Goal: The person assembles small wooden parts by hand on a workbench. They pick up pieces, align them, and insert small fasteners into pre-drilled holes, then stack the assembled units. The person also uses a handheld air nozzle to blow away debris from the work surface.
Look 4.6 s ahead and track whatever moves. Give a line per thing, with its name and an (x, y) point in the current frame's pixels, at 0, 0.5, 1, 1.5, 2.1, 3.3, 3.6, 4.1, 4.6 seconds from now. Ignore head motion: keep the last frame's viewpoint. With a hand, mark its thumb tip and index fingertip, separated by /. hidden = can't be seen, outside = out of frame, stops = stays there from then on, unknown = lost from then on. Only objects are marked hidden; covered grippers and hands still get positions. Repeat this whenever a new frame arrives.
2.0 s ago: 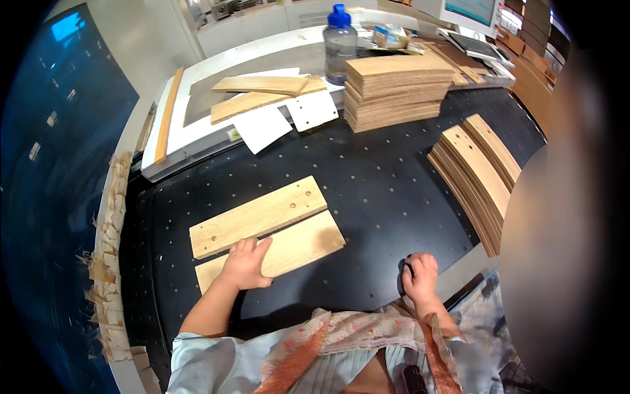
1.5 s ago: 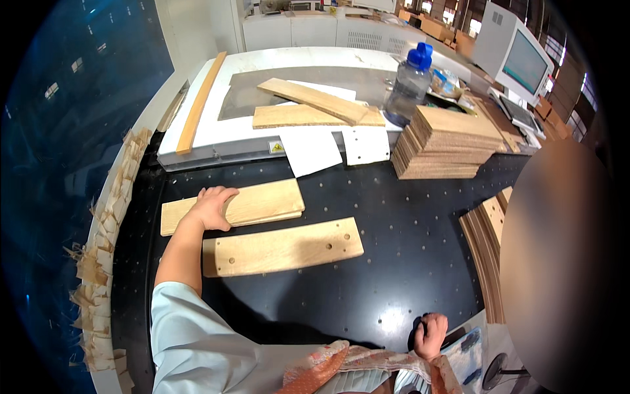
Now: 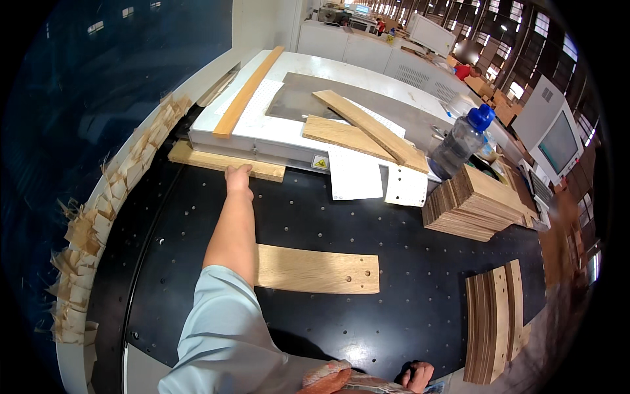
pair of plain wooden boards: (226, 163) (224, 162) (224, 162) (212, 180) stops
wooden board with drilled holes: (305, 270) (305, 270) (305, 270) (307, 268) (310, 286) (317, 311) (318, 311) (312, 311) (309, 310)
left hand: (250, 165)/(238, 165) (243, 165)/(233, 163) (238, 162)/(233, 161) (309, 258)/(306, 234) (296, 295)/(309, 250) (292, 320)/(313, 280) (296, 322)/(316, 283) (300, 325)/(316, 285) (304, 325)/(318, 285)
right hand: (415, 365)/(416, 364) (401, 370)/(405, 368) (396, 370)/(402, 364) (397, 365)/(401, 361) (396, 367)/(402, 363) (397, 370)/(402, 367) (398, 371)/(402, 368) (396, 370)/(400, 365) (397, 360)/(401, 356)

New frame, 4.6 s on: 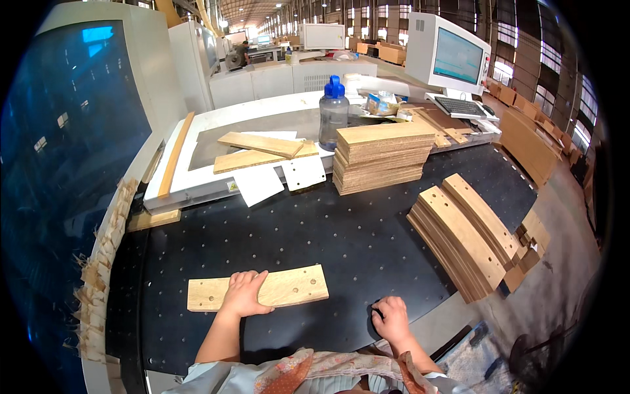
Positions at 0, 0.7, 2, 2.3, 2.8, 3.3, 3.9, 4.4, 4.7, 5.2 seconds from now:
wooden board with drilled holes: (258, 290) (264, 287) (255, 283) (264, 287) (253, 256) (248, 253) (251, 250) (240, 245) (236, 244) (237, 254)
wooden board with drilled holes: hidden hidden hidden hidden (244, 269) (247, 271) (250, 271) (246, 262) (245, 263) (254, 294)
left hand: (270, 310)/(266, 273) (273, 309)/(267, 272) (268, 308)/(262, 271) (274, 308)/(267, 270) (239, 284)/(233, 255) (224, 286)/(232, 266) (234, 268)/(224, 246) (219, 249)/(221, 243) (216, 252)/(221, 251) (223, 260)/(221, 261)
right hand: (374, 314)/(375, 309) (379, 310)/(379, 308) (378, 307)/(378, 305) (303, 280)/(301, 261) (269, 261)/(262, 248) (276, 268)/(257, 256) (270, 271)/(255, 257) (255, 268)/(248, 255) (260, 280)/(242, 257) (266, 313)/(246, 285)

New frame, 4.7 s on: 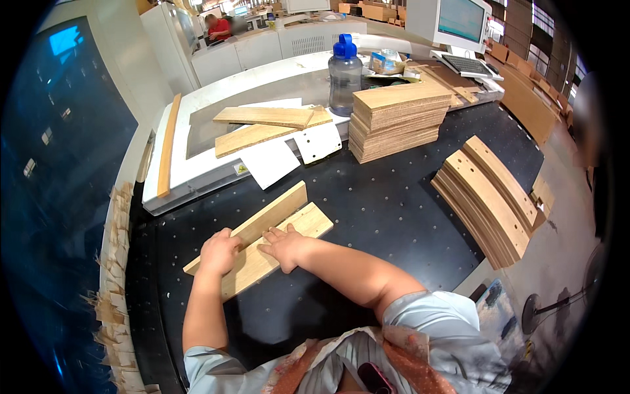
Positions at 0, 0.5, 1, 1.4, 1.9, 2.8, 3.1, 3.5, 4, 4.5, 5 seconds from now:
wooden board with drilled holes: (250, 229) (254, 240) (254, 249) (264, 260) (267, 277) (144, 163) (146, 189) (165, 231) (190, 273) (206, 268) (292, 291)
wooden board with drilled holes: (269, 252) (285, 286) (270, 265) (279, 270) (286, 288) (208, 236) (214, 251) (213, 234) (195, 298) (220, 298) (320, 308)
left hand: (235, 247)/(240, 244) (244, 255)/(243, 256) (257, 292)/(246, 264) (251, 288)/(254, 274) (256, 306)/(257, 293) (224, 269)/(215, 256) (223, 273)/(212, 260) (223, 270)/(210, 254) (182, 280)/(178, 275) (191, 280)/(190, 277) (273, 330)/(270, 318)
right hand: (288, 269)/(263, 246) (301, 304)/(274, 277) (279, 263)/(276, 259) (289, 260)/(288, 257) (296, 275)/(294, 272) (335, 256)/(334, 243) (334, 263)/(331, 254) (345, 263)/(343, 257) (369, 261)/(367, 256) (368, 260)/(365, 256) (374, 251)/(373, 247)

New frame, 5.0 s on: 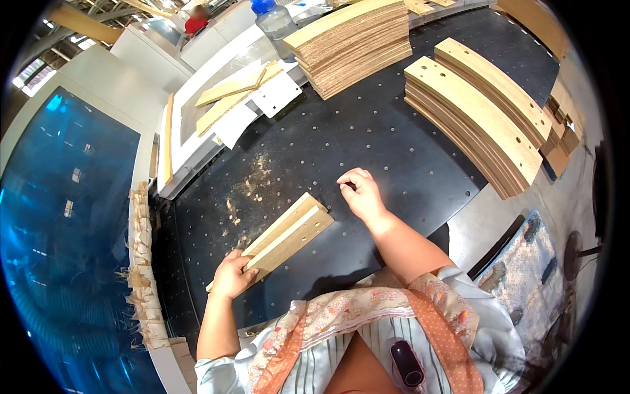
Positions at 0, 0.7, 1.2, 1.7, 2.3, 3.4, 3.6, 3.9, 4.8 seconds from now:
wooden board with drilled holes: (270, 236) hidden hidden (338, 181) (333, 175) (364, 164) (355, 155) (363, 145) (344, 178)
wooden board with drilled holes: (280, 249) (277, 245) (274, 196) (350, 152) (471, 98) (478, 108) stops
left hand: (256, 275)/(253, 263) (260, 264)/(262, 257) (268, 203)/(271, 199) (341, 174)/(351, 166) (328, 185)/(326, 166) (356, 179)/(355, 157) (343, 162)/(339, 149) (347, 145)/(339, 125) (337, 189)/(370, 192)
right hand: (342, 186)/(339, 182) (340, 187)/(338, 184) (311, 238)/(313, 205) (388, 227)/(401, 178) (507, 163)/(513, 121) (417, 207)/(423, 165) (388, 224)/(378, 201) (389, 220)/(390, 187) (443, 191)/(437, 140)

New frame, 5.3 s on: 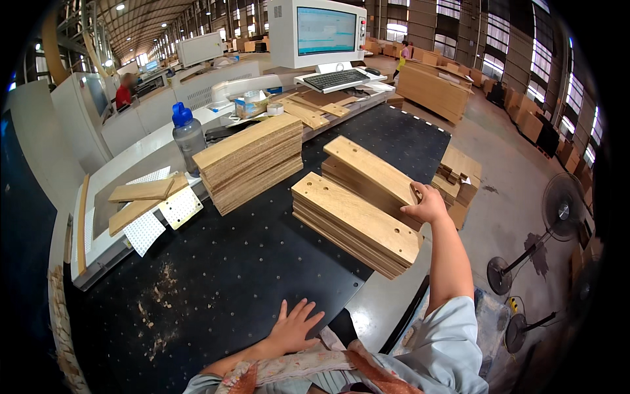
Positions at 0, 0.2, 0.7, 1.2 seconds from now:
wooden board with drilled holes: (374, 170) (368, 176) (369, 175) (360, 186)
left hand: (318, 341)/(321, 314) (316, 341)/(320, 315) (317, 343)/(322, 316) (273, 291)/(277, 284)
right hand: (405, 210)/(414, 184) (402, 210)/(410, 184) (401, 213)/(408, 184) (334, 270)/(328, 252)

